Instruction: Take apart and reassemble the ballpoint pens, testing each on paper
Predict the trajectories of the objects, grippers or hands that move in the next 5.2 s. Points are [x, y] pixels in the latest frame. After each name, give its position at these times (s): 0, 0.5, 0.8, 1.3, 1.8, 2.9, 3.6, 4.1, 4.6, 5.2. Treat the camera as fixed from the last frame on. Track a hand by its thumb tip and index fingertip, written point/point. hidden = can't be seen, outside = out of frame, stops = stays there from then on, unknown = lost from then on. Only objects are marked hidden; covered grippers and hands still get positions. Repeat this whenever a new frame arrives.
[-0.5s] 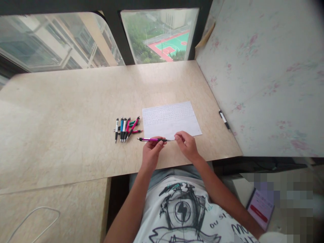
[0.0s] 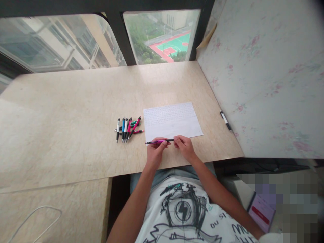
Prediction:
silver pen tip cone: hidden hidden hidden hidden [176, 138] [166, 128] stops
black rubber grip sleeve: [171, 140] [170, 140] [171, 140] [170, 140] [168, 138] [166, 139] [170, 138] [172, 127] [167, 127] [167, 127]
right hand: [175, 137]/[177, 147] [174, 141]/[174, 143] [176, 138]/[177, 146] [175, 139]/[174, 142] [177, 138]/[177, 137] [172, 129]/[169, 128] [174, 138]/[174, 137] [176, 128]/[176, 128] [176, 129]/[174, 130] [173, 137]/[173, 143]

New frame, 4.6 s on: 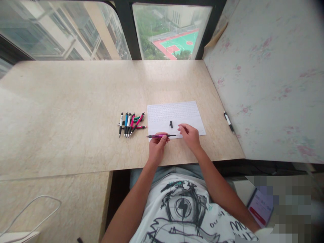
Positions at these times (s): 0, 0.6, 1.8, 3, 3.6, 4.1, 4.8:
black lower barrel tube: [171, 136] [173, 136] [173, 135] [174, 134] [176, 133] [184, 129] [171, 122]
right hand: [180, 127]/[177, 128] [176, 134]/[176, 141] [177, 135]/[177, 138] [177, 136]/[176, 131] [182, 134]/[180, 132] [189, 130]/[188, 128] [178, 126]/[175, 123]

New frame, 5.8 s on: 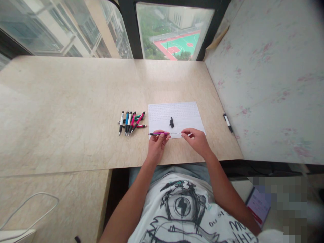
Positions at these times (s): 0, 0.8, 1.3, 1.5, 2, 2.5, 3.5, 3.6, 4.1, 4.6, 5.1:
purple pen body: [160, 134] [160, 133] [160, 133] [160, 133] [161, 134] [162, 134] [165, 136] [162, 135] [162, 137] [163, 137] [180, 124]
thin ink refill: [174, 134] [174, 134] [177, 136] [181, 136] [178, 122] stops
left hand: [165, 134]/[163, 132] [165, 134]/[164, 133] [165, 134]/[164, 132] [164, 134]/[163, 132] [165, 134]/[164, 132] [167, 135]/[167, 135] [171, 137]/[170, 136] [170, 136]/[168, 135] stops
right hand: [183, 135]/[181, 135] [178, 123]/[177, 126] [181, 138]/[179, 139] [188, 138]/[186, 139] [183, 126]/[181, 127] [172, 134]/[170, 137] [174, 136]/[172, 136] [175, 134]/[174, 135] [181, 121]/[179, 122] [171, 142]/[167, 139] [185, 128]/[184, 127]

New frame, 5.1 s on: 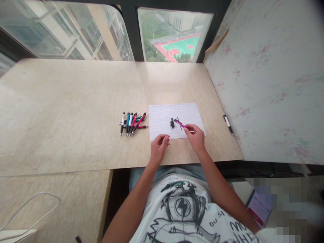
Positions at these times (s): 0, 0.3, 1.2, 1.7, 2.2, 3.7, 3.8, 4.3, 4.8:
purple pen body: [180, 124] [184, 122] [184, 122] [184, 122] [182, 122] [166, 135] stops
left hand: [168, 137]/[169, 138] [167, 137]/[169, 138] [177, 145]/[179, 146] [176, 144]/[178, 146] [172, 142]/[173, 142] [168, 137]/[167, 136] [167, 135]/[165, 135] [170, 136]/[168, 137] [166, 135]/[166, 136]
right hand: [185, 128]/[184, 127] [187, 125]/[186, 124] [183, 136]/[185, 143] [187, 129]/[186, 133] [185, 129]/[185, 131] [182, 126]/[182, 126] [179, 132]/[180, 132] [176, 137]/[175, 137] [181, 130]/[181, 130]

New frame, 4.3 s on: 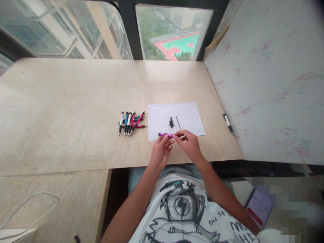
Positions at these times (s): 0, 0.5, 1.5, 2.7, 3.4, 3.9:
purple pen body: [166, 135] [163, 134] [161, 133] [160, 134] [160, 134] [156, 133]
thin ink refill: [178, 122] [178, 122] [180, 126] [172, 137] [173, 138] [170, 134]
left hand: [168, 136]/[167, 137] [165, 135]/[165, 136] [163, 134]/[162, 134] [162, 135]/[161, 134] [163, 136]/[162, 135] [159, 134]/[157, 133]
right hand: [175, 136]/[174, 137] [181, 130]/[180, 130] [186, 132]/[185, 131] [180, 130]/[176, 130] [180, 126]/[178, 127] [182, 134]/[181, 134]

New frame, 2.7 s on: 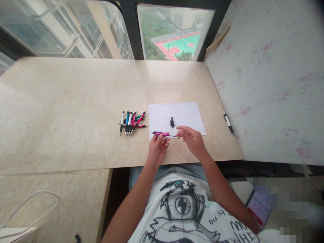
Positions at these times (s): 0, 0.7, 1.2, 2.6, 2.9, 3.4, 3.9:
right hand: [181, 130]/[177, 129] [181, 126]/[179, 127] [183, 134]/[182, 134] [178, 136]/[176, 136] [177, 137]/[173, 129] [175, 127]/[172, 116] [181, 129]/[176, 118]

